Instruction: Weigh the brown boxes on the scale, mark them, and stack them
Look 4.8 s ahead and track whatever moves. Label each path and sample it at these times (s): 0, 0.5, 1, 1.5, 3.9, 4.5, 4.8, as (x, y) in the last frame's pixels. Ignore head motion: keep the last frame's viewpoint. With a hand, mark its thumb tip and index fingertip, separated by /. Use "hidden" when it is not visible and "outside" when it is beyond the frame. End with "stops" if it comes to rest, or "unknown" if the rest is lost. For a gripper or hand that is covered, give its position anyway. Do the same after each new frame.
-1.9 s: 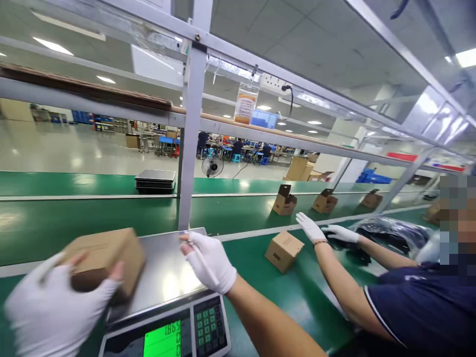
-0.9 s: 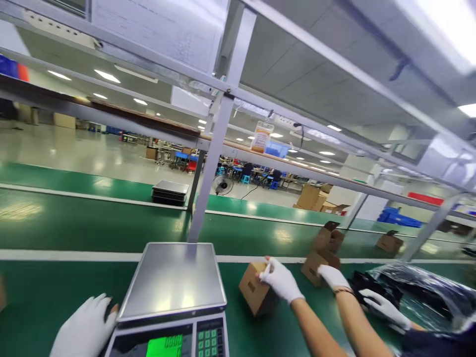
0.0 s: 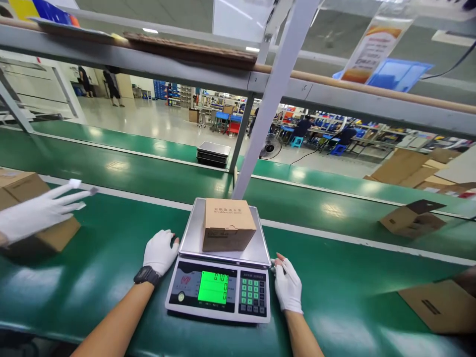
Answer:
brown cardboard box: (228, 225) (228, 225) (227, 227) (229, 227) hidden (47, 221) (47, 221)
brown cardboard box: (443, 302) (443, 302) (443, 302) (443, 302) (328, 256) (245, 222) (228, 224)
white marker pen: (316, 239) (308, 234) (257, 190) (247, 185) (345, 252) (275, 224) (291, 257)
left hand: (176, 239)/(174, 236) (174, 241)/(174, 235) (211, 241)/(212, 225) (210, 239)/(210, 226) (173, 245)/(171, 239) stops
right hand: (278, 260)/(275, 257) (282, 230)/(279, 240) (234, 195)/(237, 206) (231, 193)/(231, 204) (328, 248)/(341, 238) (260, 218)/(264, 202) (274, 245)/(272, 247)

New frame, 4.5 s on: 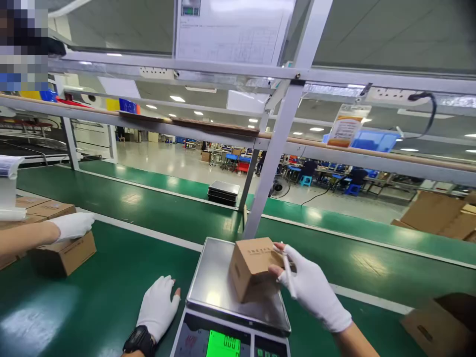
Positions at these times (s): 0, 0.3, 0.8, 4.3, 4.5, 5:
brown cardboard box: (257, 268) (91, 223) stops
brown cardboard box: (439, 332) (439, 332) (439, 332) (439, 332) (439, 332) (347, 321)
white marker pen: (288, 273) (314, 323) (326, 331) hidden hidden (375, 334)
left hand: (175, 288)/(173, 281) (175, 288)/(173, 281) (178, 291)/(175, 287) (181, 283)/(183, 281) (180, 283)/(180, 286) (178, 288)/(176, 286)
right hand: (272, 265)/(275, 246) (291, 303)/(290, 307) (296, 307)/(296, 315) (284, 316)/(281, 311) (284, 319)/(280, 313) (349, 322)/(369, 308)

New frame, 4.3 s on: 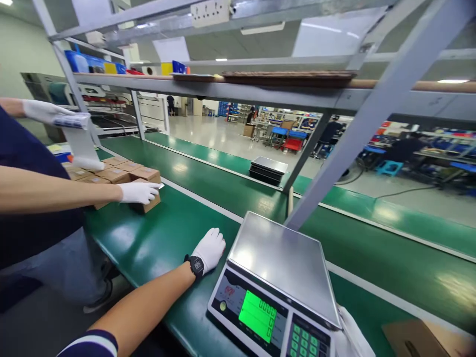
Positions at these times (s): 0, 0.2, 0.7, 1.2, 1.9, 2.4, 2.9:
brown cardboard box: (424, 342) (424, 342) outside (318, 265) (280, 252) stops
white marker pen: hidden hidden outside (393, 308) outside (426, 278) (322, 213)
left hand: (222, 245)/(224, 244) (222, 245)/(221, 247) (219, 248)/(217, 246) (217, 246)/(216, 243) (220, 250)/(218, 246) (252, 242)/(241, 220) (282, 250)/(263, 216)
right hand: (333, 313)/(327, 306) (332, 316)/(326, 308) outside (360, 284)/(376, 260) (350, 328)/(336, 333) (374, 257)/(355, 269) (296, 215)/(295, 228)

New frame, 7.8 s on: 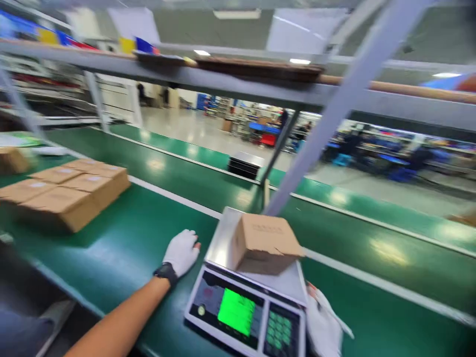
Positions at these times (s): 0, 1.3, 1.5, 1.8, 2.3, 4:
brown cardboard box: (264, 244) (266, 252) (266, 251) (267, 252) (266, 250) (144, 200)
left hand: (197, 244)/(199, 241) (267, 253)/(247, 214) (266, 252)/(247, 215) (266, 253)/(247, 215) (266, 253)/(247, 215) (197, 225)/(192, 225)

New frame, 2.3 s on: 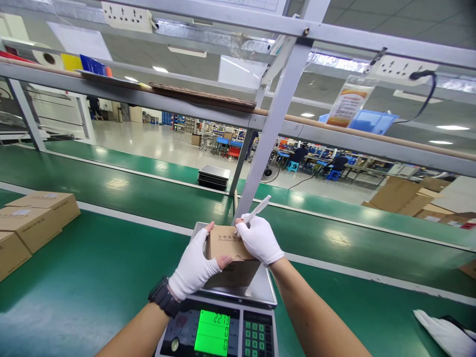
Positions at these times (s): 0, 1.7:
brown cardboard box: (231, 256) (96, 228)
left hand: (229, 258)/(213, 225) (166, 245)/(160, 247)

